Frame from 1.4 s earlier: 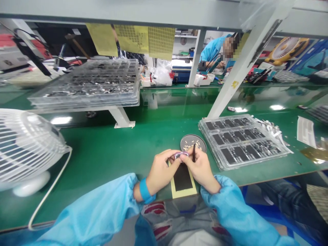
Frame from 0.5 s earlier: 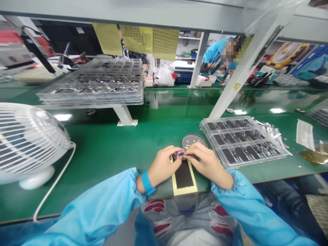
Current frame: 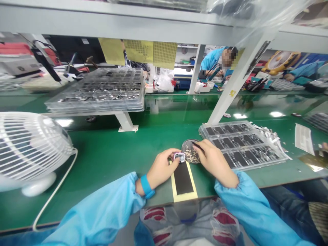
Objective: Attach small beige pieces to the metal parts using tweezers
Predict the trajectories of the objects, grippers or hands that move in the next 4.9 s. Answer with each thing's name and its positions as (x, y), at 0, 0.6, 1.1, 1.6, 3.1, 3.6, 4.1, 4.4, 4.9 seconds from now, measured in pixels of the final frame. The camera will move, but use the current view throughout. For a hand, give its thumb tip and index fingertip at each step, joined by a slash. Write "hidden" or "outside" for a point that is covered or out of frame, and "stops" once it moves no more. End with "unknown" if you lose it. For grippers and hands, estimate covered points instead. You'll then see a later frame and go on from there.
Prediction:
black tweezers: (198, 147) (198, 154) (207, 165) (199, 168) (201, 175) (199, 175) stops
small purple and silver casing: (179, 157) (178, 157) (155, 116) stops
left hand: (178, 158)/(182, 152) (181, 157)/(184, 153) (164, 120)/(157, 113) (165, 123)/(160, 117) unknown
right hand: (196, 147)/(194, 145) (192, 153)/(191, 154) (202, 164)/(196, 162) (197, 169)/(194, 165) (196, 173)/(192, 172) unknown

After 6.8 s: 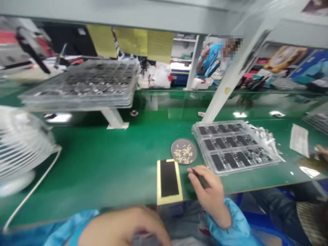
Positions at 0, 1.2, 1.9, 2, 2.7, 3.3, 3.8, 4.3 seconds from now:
black tweezers: (199, 177) (196, 161) (182, 151) (183, 152) (182, 159) (179, 165) (182, 163) (182, 163)
small purple and silver casing: (201, 114) (161, 154) (158, 161) stops
left hand: outside (165, 148)/(168, 151) (160, 160)/(165, 158) stops
right hand: (191, 174)/(189, 172) (184, 163)/(183, 163) (172, 155)/(173, 154) (174, 155)/(175, 155) (171, 160)/(171, 158) (169, 165)/(168, 161) (171, 165)/(170, 162) (171, 164)/(170, 162)

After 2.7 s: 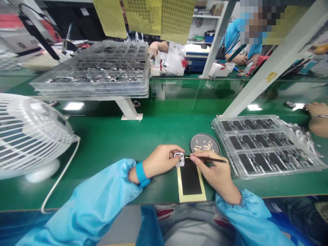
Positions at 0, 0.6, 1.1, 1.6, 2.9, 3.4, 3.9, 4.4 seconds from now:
black tweezers: (208, 159) (205, 165) (207, 162) (207, 163) (302, 146) (279, 119) (287, 113) (209, 156)
small purple and silver casing: (179, 159) (179, 159) (179, 159) (180, 160) (181, 156) (182, 157) (184, 164) (189, 175)
left hand: (179, 157)/(184, 155) (178, 160)/(185, 154) (179, 159)/(185, 154) (179, 159)/(186, 154) (183, 154)/(184, 149) (188, 155)/(185, 152) (192, 156)/(188, 160) (196, 164)/(194, 166)
right hand: (193, 158)/(193, 156) (192, 163)/(192, 160) (193, 163)/(193, 161) (194, 163)/(194, 161) (291, 138)/(270, 141) (270, 123)/(274, 121) (276, 118)/(280, 115) (201, 157)/(194, 153)

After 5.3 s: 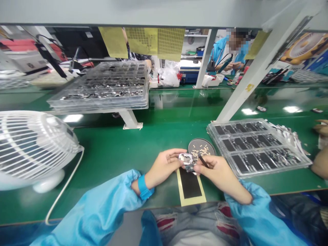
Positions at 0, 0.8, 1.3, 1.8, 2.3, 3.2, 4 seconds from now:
black tweezers: (202, 161) (199, 157) (197, 156) (198, 156) (200, 158) (196, 160) (207, 149)
small dark circuit board: (190, 167) (189, 160) (187, 159) hidden hidden hidden hidden
left hand: (186, 162)/(187, 152) (188, 166)/(188, 151) (188, 162)/(187, 151) (187, 162)/(190, 158) (185, 162)/(187, 157) (182, 162)/(188, 156) (183, 158)/(185, 153)
right hand: (193, 167)/(195, 170) (191, 160)/(193, 168) (188, 160)/(190, 154) (185, 159)/(192, 163) (192, 158)/(190, 155) (189, 161)/(188, 159) (199, 150)/(199, 150)

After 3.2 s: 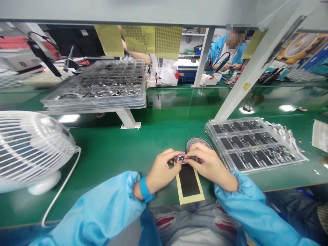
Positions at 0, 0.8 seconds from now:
black tweezers: (194, 159) (205, 148)
right hand: (187, 160)/(186, 157) (197, 149)/(197, 149)

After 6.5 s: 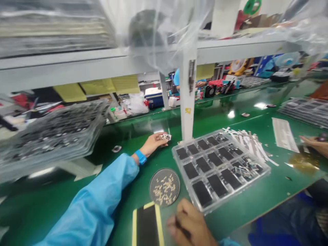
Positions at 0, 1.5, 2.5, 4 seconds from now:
black tweezers: (179, 226) (154, 203) (145, 230) (148, 236)
small purple and silver casing: (165, 137) (128, 230) (129, 228) (128, 227)
left hand: (170, 140)/(168, 134) (126, 227)/(137, 218) (127, 226)/(138, 215) (125, 231)/(138, 211)
right hand: (168, 241)/(166, 241) (141, 212)/(142, 211) (133, 231)/(127, 232) (136, 241)/(130, 242)

